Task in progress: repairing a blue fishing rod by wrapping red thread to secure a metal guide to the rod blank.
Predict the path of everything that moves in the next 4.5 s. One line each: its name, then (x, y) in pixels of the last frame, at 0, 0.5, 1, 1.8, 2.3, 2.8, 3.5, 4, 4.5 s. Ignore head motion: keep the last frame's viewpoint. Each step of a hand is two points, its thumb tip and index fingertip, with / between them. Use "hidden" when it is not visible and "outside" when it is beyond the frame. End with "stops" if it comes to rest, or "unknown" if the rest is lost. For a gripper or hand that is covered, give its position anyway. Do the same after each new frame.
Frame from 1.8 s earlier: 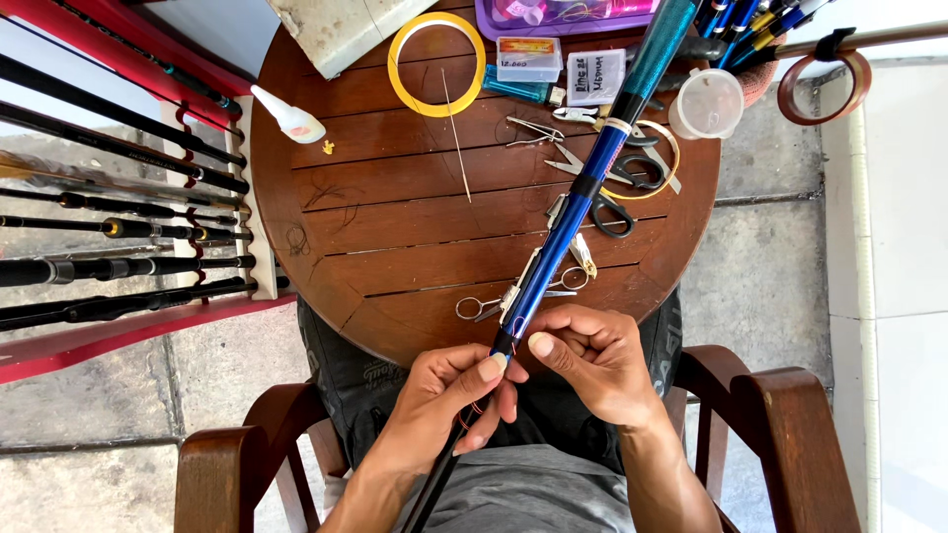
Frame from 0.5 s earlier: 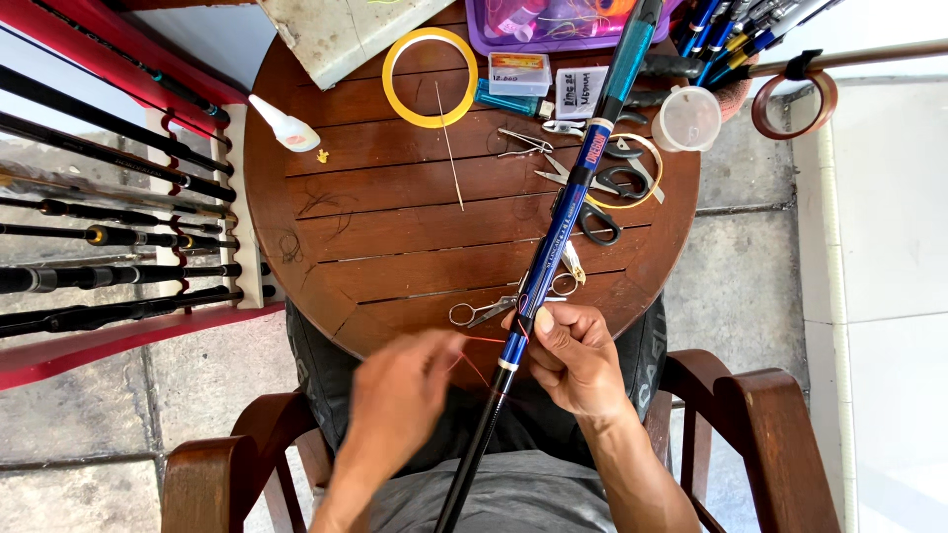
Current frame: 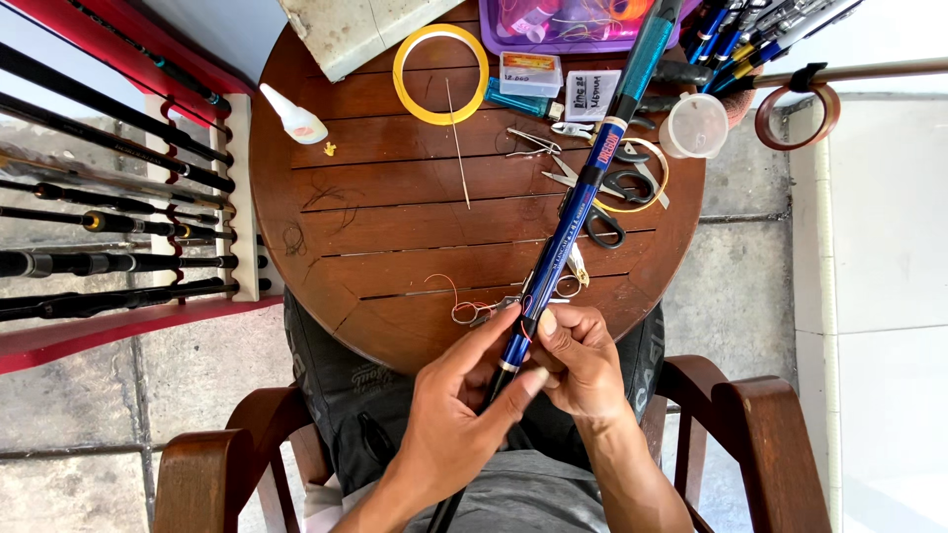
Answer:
blue fishing rod: (548, 269) (536, 268) (472, 248) (461, 237) (461, 239) (471, 238) (461, 242) (457, 242) (452, 240)
red thread: (462, 303) (465, 301) (454, 290) (462, 285) (464, 286) (450, 285) (416, 282) (422, 288) (413, 284)
black-handled scissors: (597, 198) (597, 198) (597, 198) (597, 198) (597, 198) (608, 194) (610, 291) (506, 326) (605, 246)
thin pale yellow tape ring: (628, 175) (628, 175) (628, 175) (628, 175) (632, 178) (609, 132) stops
left hand: (539, 381)/(521, 305) (516, 366)/(507, 308) (463, 326)/(453, 279) (448, 329)/(440, 285) (446, 327)/(439, 282) (453, 328)/(447, 282) (445, 327)/(440, 281) (439, 332)/(435, 283) (440, 327)/(430, 280)
right hand: (543, 322)/(536, 345) (527, 319)/(511, 335) (556, 297)/(553, 278) (616, 233)/(626, 218) (632, 210)/(629, 202) (624, 222)/(626, 180) (615, 323)/(605, 256) (519, 339)/(474, 323) (582, 280)/(596, 216)

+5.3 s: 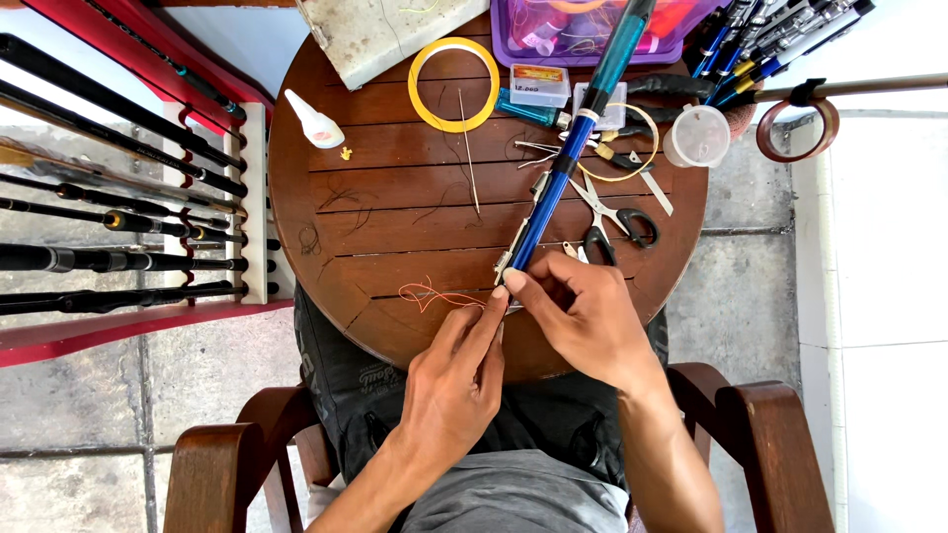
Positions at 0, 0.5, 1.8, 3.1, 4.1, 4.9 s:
red thread: (440, 296) (452, 286) (445, 286) (451, 284) (473, 285) (544, 337)
left hand: (491, 332)/(501, 293) (496, 325)/(501, 279) (485, 323)/(491, 274) (495, 327)/(495, 278) (507, 326)/(506, 274) (509, 331)/(514, 281)
right hand: (507, 281)/(527, 307) (540, 281)/(540, 283) (522, 289)/(558, 283) (549, 259)/(544, 255) (580, 282)/(496, 257) (562, 315)/(570, 364)

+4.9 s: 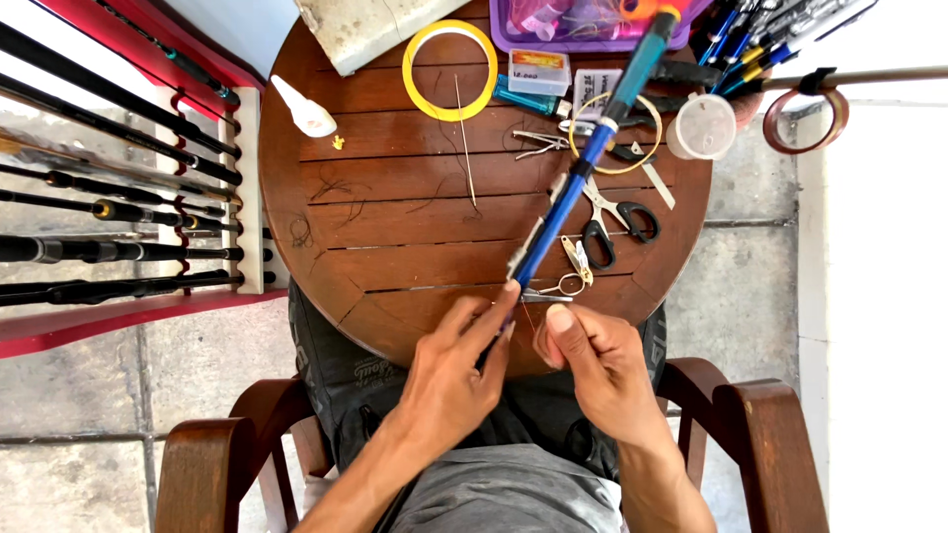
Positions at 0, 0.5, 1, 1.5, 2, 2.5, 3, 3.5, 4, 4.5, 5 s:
blue fishing rod: (539, 249) (504, 239) (402, 230) (409, 233) (466, 255) (473, 260) (492, 263) (513, 265) stops
red thread: (539, 338) (531, 314) (476, 178) (461, 256) stops
small silver scissors: (538, 295) (538, 295) (538, 295) (538, 295) (499, 309) (552, 275) (533, 308) (543, 326) (572, 331) (556, 335) (556, 337)
left hand: (504, 329)/(510, 278) (479, 324)/(477, 274) (406, 310)/(385, 263) (413, 309)/(389, 261) (461, 335)/(441, 300) (469, 335)/(453, 324) (488, 338)/(477, 321) (501, 344)/(489, 322) stops
right hand: (558, 315)/(566, 366) (531, 321)/(523, 335) (459, 223)/(465, 233) (517, 258)/(526, 220) (508, 305)/(517, 297) (553, 287)/(560, 279) (518, 310)/(522, 298) (531, 316)/(535, 307) (550, 322)/(562, 312) (529, 314)/(544, 314) (526, 317)/(543, 320)

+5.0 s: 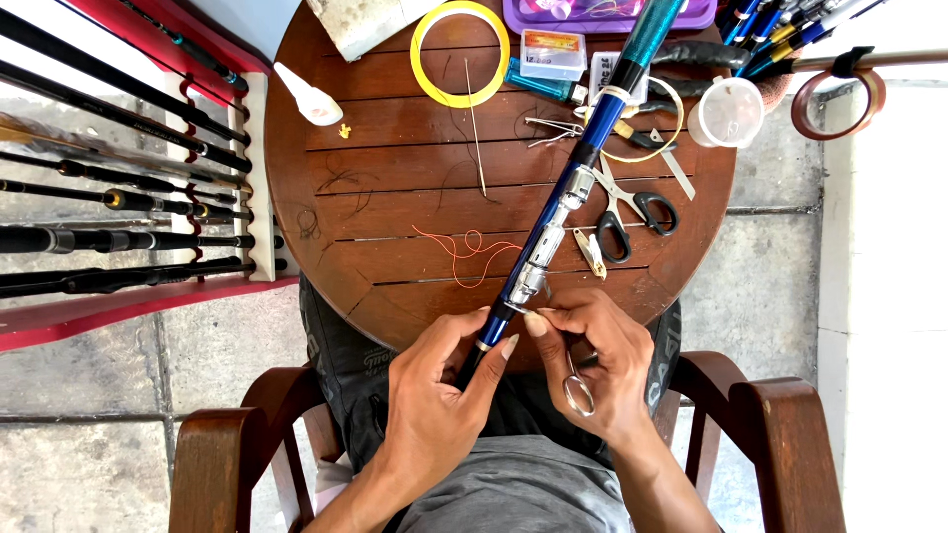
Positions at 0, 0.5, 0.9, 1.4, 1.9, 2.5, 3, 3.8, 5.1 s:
blue fishing rod: (526, 268) (524, 266) (521, 265) (526, 268) (527, 269) (536, 264) (545, 272) (525, 263) (524, 262)
small silver scissors: (563, 341) (576, 330) (570, 330) (585, 331) (561, 334) (553, 339) (578, 346) (568, 306) (535, 304)
left hand: (507, 345)/(497, 322) (506, 342)/(490, 316) (500, 342)/(501, 323) (500, 341)/(506, 338) (509, 348)/(502, 330) (501, 351)/(496, 320) (509, 367)/(507, 331) (496, 357)/(486, 327) (495, 330)/(497, 370)
right hand: (533, 318)/(550, 321) (539, 309)/(548, 314) (535, 320)/(548, 312) (549, 323)/(557, 312) (527, 317)/(538, 310) (537, 323)/(533, 315) (543, 333)/(552, 325) (556, 289)/(562, 283) (557, 316)/(548, 310)

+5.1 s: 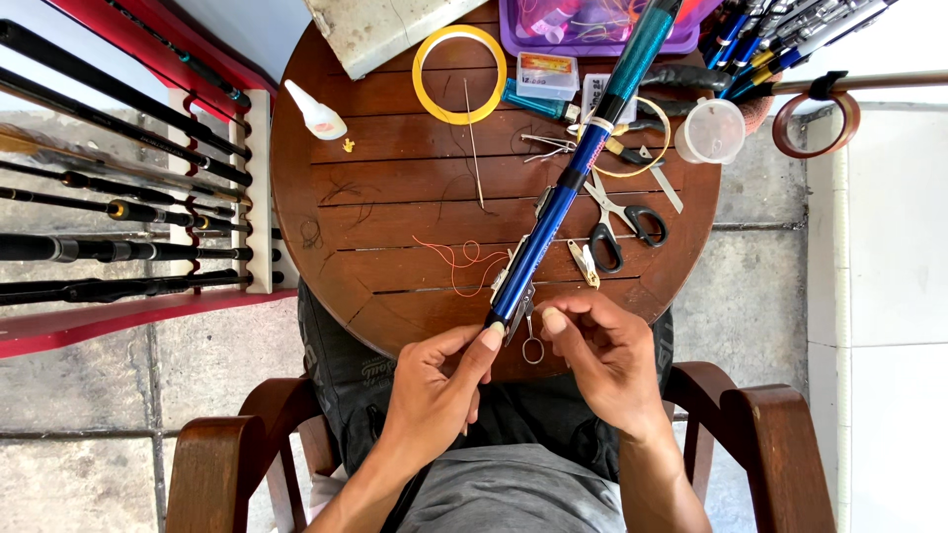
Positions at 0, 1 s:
left hand: (495, 334)/(497, 373) (519, 350)/(491, 302)
right hand: (555, 320)/(545, 315) (584, 265)/(604, 246)

